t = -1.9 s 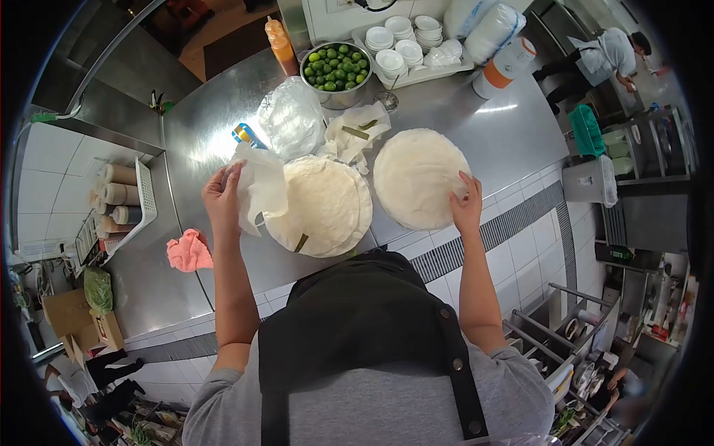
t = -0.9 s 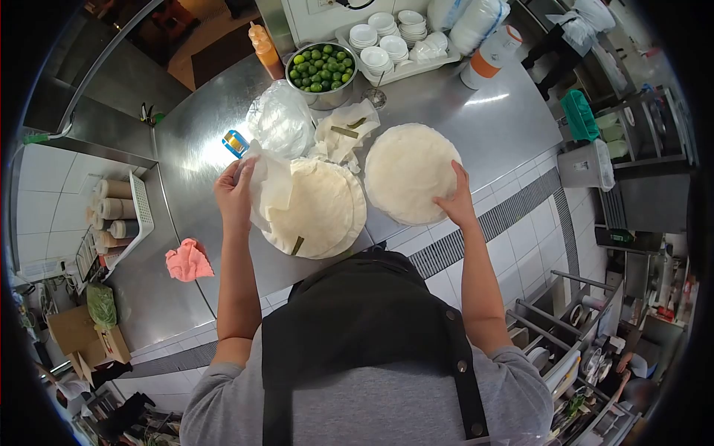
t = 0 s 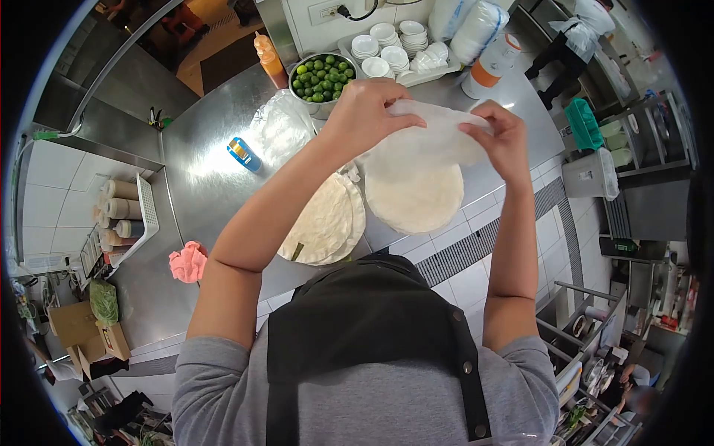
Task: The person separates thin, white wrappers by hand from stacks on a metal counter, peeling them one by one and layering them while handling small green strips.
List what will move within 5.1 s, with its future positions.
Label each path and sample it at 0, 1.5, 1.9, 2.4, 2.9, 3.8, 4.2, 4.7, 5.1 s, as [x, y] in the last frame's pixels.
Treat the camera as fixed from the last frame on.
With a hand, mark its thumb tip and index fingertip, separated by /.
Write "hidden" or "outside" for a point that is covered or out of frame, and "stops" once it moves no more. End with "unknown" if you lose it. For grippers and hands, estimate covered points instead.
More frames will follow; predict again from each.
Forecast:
thin round white wrapper: [424, 140] [389, 183] stops
thin round white wrapper: [324, 219] [324, 219] [308, 202] [310, 209] [309, 209] [314, 209] [309, 205] [319, 208] [317, 211]
left hand: [417, 117]/[409, 109] [272, 231]/[251, 221] [283, 217]/[280, 213] [295, 219]/[289, 204] [295, 220]/[286, 202] [291, 218]/[290, 198] [281, 193]/[282, 193] [269, 205]/[271, 205] [279, 222]/[276, 216]
right hand: [460, 136]/[461, 119] [357, 183]/[375, 147] [278, 213]/[282, 209] [290, 202]/[291, 201] [290, 207]/[286, 200] [300, 207]/[301, 206] [289, 196]/[296, 202] [330, 195]/[334, 195] [299, 188]/[304, 190]

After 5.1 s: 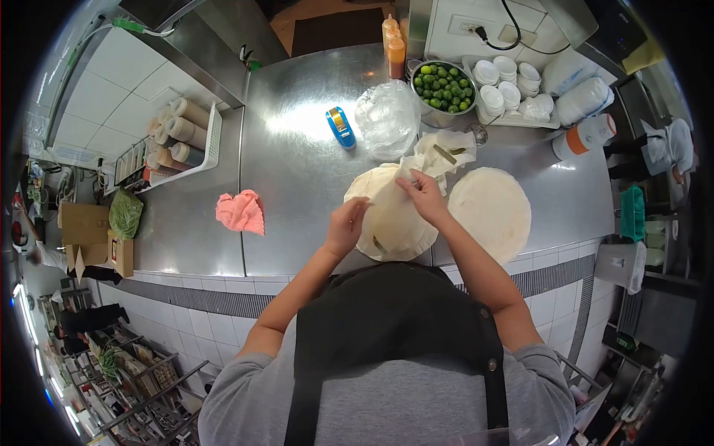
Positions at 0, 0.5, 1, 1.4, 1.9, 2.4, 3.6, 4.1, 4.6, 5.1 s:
thin round white wrapper: [394, 209] [390, 213] [400, 212] [394, 211] [404, 209] [429, 200] [487, 233] [489, 221] [482, 209] [513, 184]
thin round white wrapper: hidden hidden hidden hidden [359, 226] [369, 185] [399, 207] [394, 205] stops
small green strip: [378, 244] [378, 244] hidden hidden hidden hidden hidden [446, 239] hidden hidden
left hand: [368, 208]/[367, 202] [389, 197]/[382, 184] [387, 195]/[385, 191] [370, 196]/[363, 192] [376, 183]/[373, 178] [355, 167]/[353, 165] [376, 190]/[369, 182] [426, 248]/[428, 218] [428, 246]/[422, 203] [483, 232]/[476, 169]
right hand: [398, 184]/[401, 187] [402, 200]/[405, 200] [434, 203]/[433, 202] [405, 194]/[411, 205] [425, 189]/[428, 202] [447, 189]/[443, 197] [520, 210]/[521, 217] [442, 236]/[451, 224] [490, 175]/[498, 175] [534, 154]/[536, 159]

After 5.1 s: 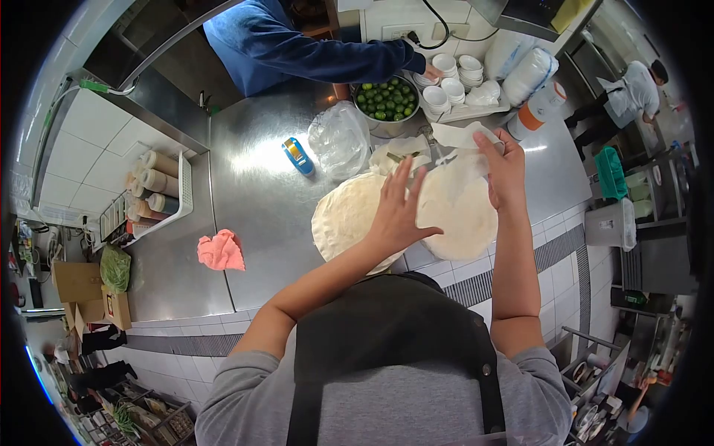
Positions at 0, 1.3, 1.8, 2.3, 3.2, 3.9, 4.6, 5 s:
thin round white wrapper: [460, 173] [474, 202] [459, 211] stops
small green strip: hidden [514, 198] [486, 230] [483, 223] [490, 234] [501, 216] [447, 193] [411, 179]
left hand: [441, 226]/[420, 167] [442, 202]/[456, 195] [414, 234]/[430, 228] [473, 226]/[482, 221] [470, 230]/[476, 222] [475, 247]/[480, 229] [324, 240]/[316, 227] [334, 222]/[334, 220]
right hand: [471, 138]/[475, 143] [506, 223]/[504, 218] [473, 257]/[470, 249] [486, 229]/[485, 220] [493, 241]/[494, 238] [509, 215]/[511, 215] [371, 230]/[368, 216] [348, 235]/[350, 224]

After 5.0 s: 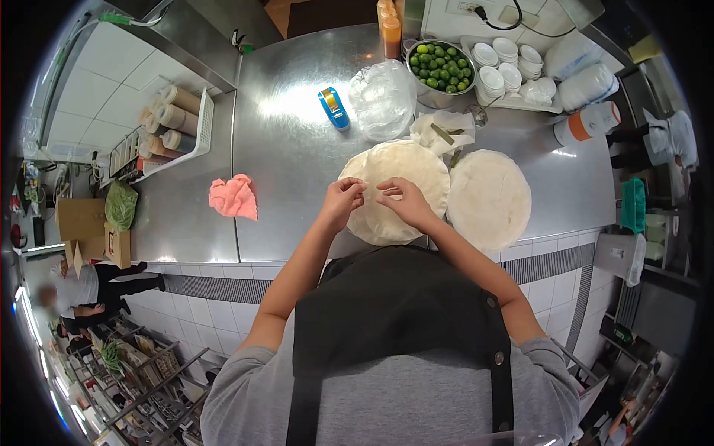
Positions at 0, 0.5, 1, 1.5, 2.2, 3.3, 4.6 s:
thin round white wrapper: [388, 192] [390, 190] [390, 192] [386, 191] [411, 183] [393, 185] [388, 186]
left hand: [364, 186]/[364, 182] [378, 183]/[378, 184] [380, 188]/[381, 188] [357, 188]/[356, 185] [402, 174]/[401, 164] [397, 159]/[380, 142] [378, 152]/[371, 149]
right hand: [377, 203]/[380, 191] [385, 192]/[384, 190] [387, 189]/[390, 193] [401, 185]/[404, 192] [412, 193]/[417, 190] [402, 174]/[403, 172] [399, 169]/[392, 163]

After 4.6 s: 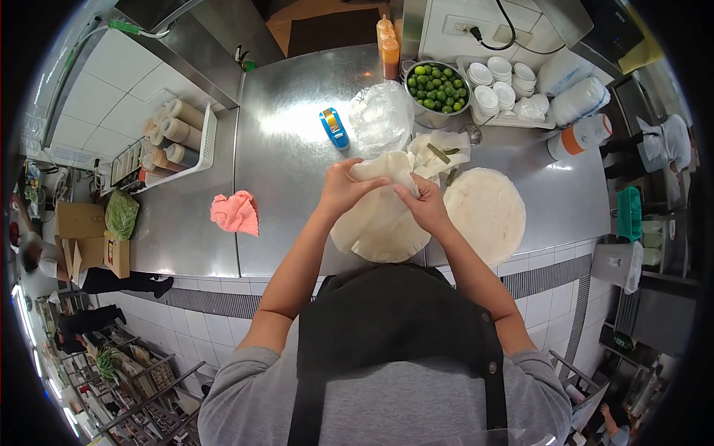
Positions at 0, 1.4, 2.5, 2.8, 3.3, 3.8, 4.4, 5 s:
thin round white wrapper: [386, 204] [389, 200] [503, 173] [552, 227] [489, 212] stops
thin round white wrapper: hidden hidden [356, 167] [339, 175] [365, 195] [372, 195] [369, 196] [386, 200]
left hand: [377, 172]/[370, 169] [382, 201]/[372, 180] [316, 150]/[319, 152] [349, 165]/[347, 165] [358, 171]/[357, 173] [366, 174]/[362, 176] [363, 175]/[366, 177] [377, 190]/[383, 181]
right hand: [397, 188]/[391, 182] [397, 190]/[393, 197] [564, 176]/[553, 183] [546, 193]/[550, 207] [532, 201]/[528, 211] [520, 215]/[524, 218] [467, 218]/[489, 191] [389, 186]/[386, 188]

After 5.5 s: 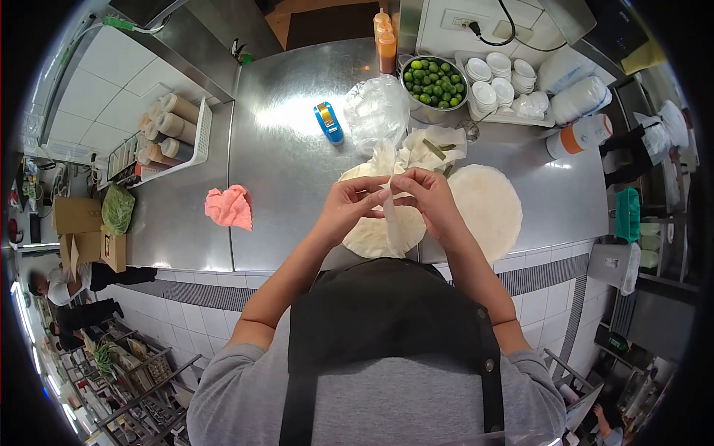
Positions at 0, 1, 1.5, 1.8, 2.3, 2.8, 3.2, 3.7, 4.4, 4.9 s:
thin round white wrapper: [388, 192] [382, 188] [382, 179] [384, 179] [377, 177] [382, 177] [389, 184] [388, 183] [380, 187] [383, 198]
left hand: [385, 192]/[389, 181] [381, 198]/[382, 181] [355, 163]/[361, 173] [356, 166]/[359, 176] [387, 184]/[383, 177] [369, 171]/[371, 179] [387, 184]/[382, 189] [363, 169]/[365, 168] [340, 164]/[347, 164] [371, 166]/[366, 166]
right hand: [397, 178]/[395, 185] [388, 196]/[393, 197] [404, 191]/[410, 196] [409, 199]/[416, 206] [391, 199]/[395, 203] [405, 190]/[407, 193] [393, 170]/[394, 169] [417, 163]/[420, 168] [412, 158]/[414, 154] [411, 170]/[413, 170]

